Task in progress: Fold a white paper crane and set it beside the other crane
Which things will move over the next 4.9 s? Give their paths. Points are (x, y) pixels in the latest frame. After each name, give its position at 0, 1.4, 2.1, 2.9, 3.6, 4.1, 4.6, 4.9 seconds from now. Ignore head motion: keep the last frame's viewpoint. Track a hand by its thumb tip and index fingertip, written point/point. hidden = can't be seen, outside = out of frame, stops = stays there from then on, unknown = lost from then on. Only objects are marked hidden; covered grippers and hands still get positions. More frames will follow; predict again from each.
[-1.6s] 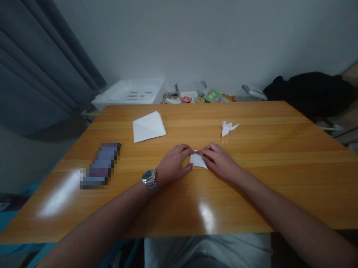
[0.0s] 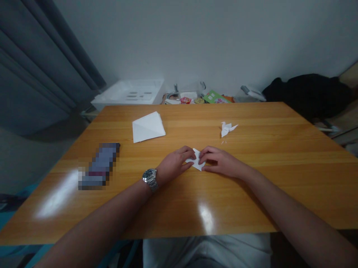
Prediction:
left hand: (192, 163)/(196, 161) (192, 161)/(194, 156) (191, 156)/(193, 157) (192, 154)/(192, 148) (189, 152)/(194, 147) (195, 153)/(194, 152) (194, 150)/(195, 151) (192, 152)/(194, 152)
right hand: (203, 169)/(199, 166) (200, 166)/(197, 158) (201, 156)/(199, 157) (199, 154)/(200, 152) (198, 158)/(205, 160) (201, 155)/(202, 155) (198, 151)/(196, 152) (199, 152)/(195, 152)

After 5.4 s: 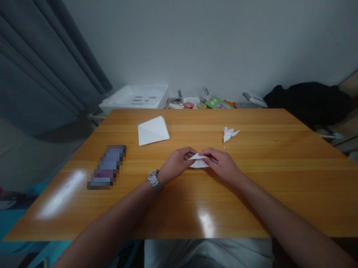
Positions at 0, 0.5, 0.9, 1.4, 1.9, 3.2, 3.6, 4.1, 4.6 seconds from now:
left hand: (197, 160)/(199, 157) (200, 157)/(198, 158) (199, 158)/(197, 161) (197, 155)/(194, 159) (199, 159)/(198, 161) (192, 153)/(198, 153) (195, 154)/(197, 151) (196, 153)/(195, 148) (193, 149)/(192, 145)
right hand: (205, 158)/(199, 157) (203, 159)/(201, 155) (202, 159)/(201, 161) (205, 156)/(202, 159) (201, 163)/(200, 166) (200, 165)/(201, 168) (199, 165)/(199, 167) (200, 164)/(200, 169) (200, 165)/(200, 170)

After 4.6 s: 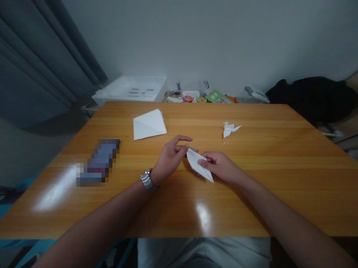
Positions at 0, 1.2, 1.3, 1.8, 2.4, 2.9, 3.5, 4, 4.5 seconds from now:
partly folded white origami paper: (199, 163) (198, 160) (199, 159) (198, 164) (197, 160) (201, 154) (205, 155) (199, 163) (197, 167)
left hand: (191, 144)/(190, 140) (194, 151)/(193, 153) (194, 152)/(194, 153) (198, 157)/(197, 157) (196, 154)/(195, 156) (192, 150)/(192, 155) (188, 145)/(190, 150) (196, 156)/(196, 158) (197, 159)/(198, 160)
right hand: (198, 162)/(198, 167) (200, 156)/(201, 160) (200, 155)/(201, 160) (199, 158)/(198, 164) (201, 158)/(201, 163) (204, 153)/(204, 158) (208, 150)/(208, 157) (203, 156)/(201, 156) (203, 158)/(201, 161)

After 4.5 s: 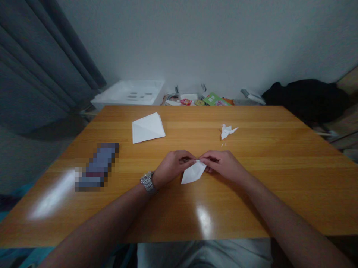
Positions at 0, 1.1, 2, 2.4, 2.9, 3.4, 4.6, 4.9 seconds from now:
partly folded white origami paper: (196, 170) (198, 158) (198, 161) (198, 161) (199, 159) (197, 157) (195, 160) (195, 161)
left hand: (196, 161)/(197, 163) (192, 155)/(186, 156) (195, 157)/(197, 154) (194, 156)/(195, 154) (196, 156)/(194, 154) (193, 155)/(192, 152) (194, 154)/(192, 156) (197, 158)/(194, 158)
right hand: (202, 161)/(200, 163) (200, 159)/(197, 152) (202, 160)/(195, 155) (201, 157)/(196, 155) (202, 158)/(198, 153) (201, 160)/(197, 152) (202, 157)/(198, 160) (202, 157)/(198, 161)

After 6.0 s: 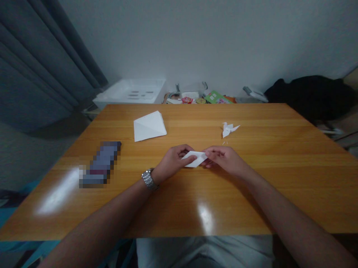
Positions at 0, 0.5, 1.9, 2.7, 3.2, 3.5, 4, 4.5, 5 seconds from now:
partly folded white origami paper: (196, 159) (195, 156) (197, 160) (203, 157) (198, 154) (195, 151) stops
left hand: (197, 157)/(194, 155) (196, 152)/(193, 152) (195, 150)/(192, 152) (193, 156)/(197, 150) (196, 166)/(196, 153) (196, 164)/(195, 150) (195, 164)/(197, 150) (195, 165)/(197, 152) (197, 167)/(196, 152)
right hand: (206, 153)/(201, 157) (204, 153)/(201, 159) (200, 159)/(202, 166) (205, 152)/(203, 155) (200, 153)/(197, 148) (195, 159)/(195, 147) stops

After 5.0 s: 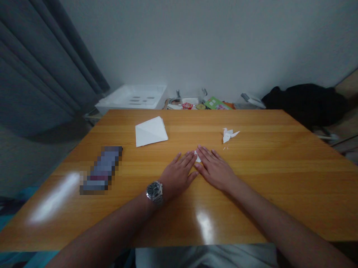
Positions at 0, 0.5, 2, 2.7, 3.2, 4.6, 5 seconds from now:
left hand: (198, 173)/(198, 157) (198, 173)/(198, 157) (193, 171)/(184, 156) (199, 174)/(198, 159) (200, 176)/(199, 160) (194, 163)/(195, 160) (194, 160)/(196, 154)
right hand: (197, 165)/(196, 151) (206, 162)/(209, 148) (197, 167)/(197, 150) (200, 164)/(197, 151) (203, 163)/(204, 148) (207, 159)/(201, 159) (206, 157)/(204, 157)

